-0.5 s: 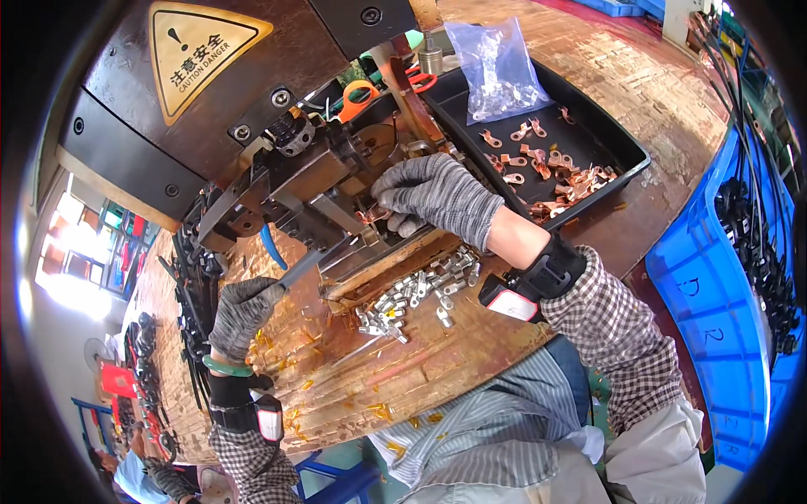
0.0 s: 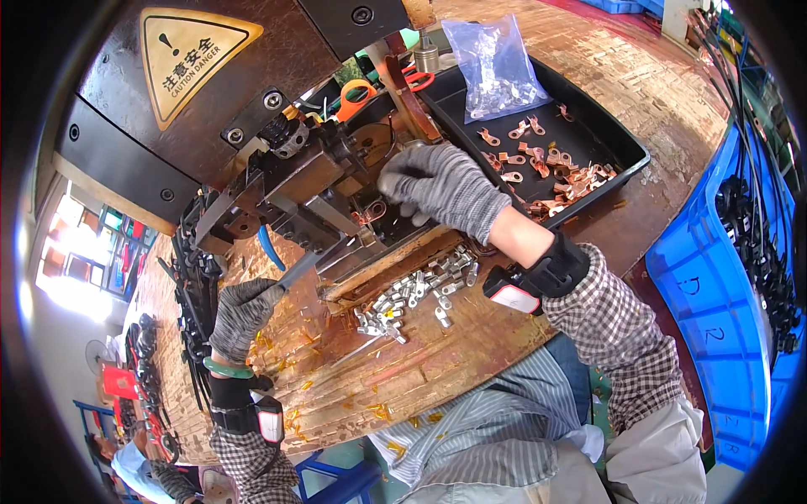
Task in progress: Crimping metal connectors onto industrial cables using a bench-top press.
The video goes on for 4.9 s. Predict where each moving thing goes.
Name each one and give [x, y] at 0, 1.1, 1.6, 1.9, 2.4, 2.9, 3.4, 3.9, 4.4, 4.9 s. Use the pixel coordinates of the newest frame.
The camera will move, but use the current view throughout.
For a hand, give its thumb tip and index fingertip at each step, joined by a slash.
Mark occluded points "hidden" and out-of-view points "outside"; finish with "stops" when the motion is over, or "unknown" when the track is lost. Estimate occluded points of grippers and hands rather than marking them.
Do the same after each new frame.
thick black cable with round housing: [285, 278] [205, 449] [293, 413] [319, 374] [323, 358] [322, 372] [319, 358] stops
right hand: [386, 182]/[387, 183] [402, 318]/[396, 291] [408, 414]/[405, 408] [410, 381]/[412, 371] [416, 361]/[427, 382] [450, 339]/[462, 327] [449, 324]/[444, 312] [487, 327]/[483, 308] [441, 358]/[439, 340] [445, 356]/[440, 338]

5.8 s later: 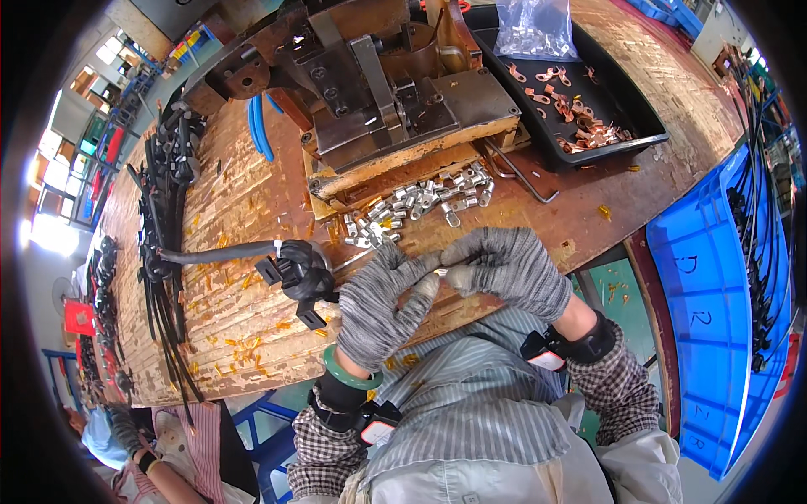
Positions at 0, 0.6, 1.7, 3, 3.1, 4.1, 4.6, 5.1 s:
thick black cable with round housing: [303, 271] [300, 272] [233, 262] [305, 196] [308, 197] [237, 197] [219, 162] [217, 157]
small silver cable lug: [441, 272] [427, 278] [419, 231] [482, 139] [481, 141] [409, 142] [388, 119] hidden
left hand: [433, 285]/[426, 261] [421, 292]/[417, 274] [283, 260]/[236, 228] [330, 211]/[294, 181] [346, 214]/[306, 184] [268, 211]/[241, 184] [233, 178]/[221, 157] [230, 166]/[220, 151]
right hand: [459, 277]/[449, 259] [443, 279]/[436, 266] [447, 232]/[430, 215] [492, 122]/[482, 118] [500, 125]/[490, 121] [439, 128]/[429, 122] [408, 105]/[406, 99] [401, 97]/[403, 93]

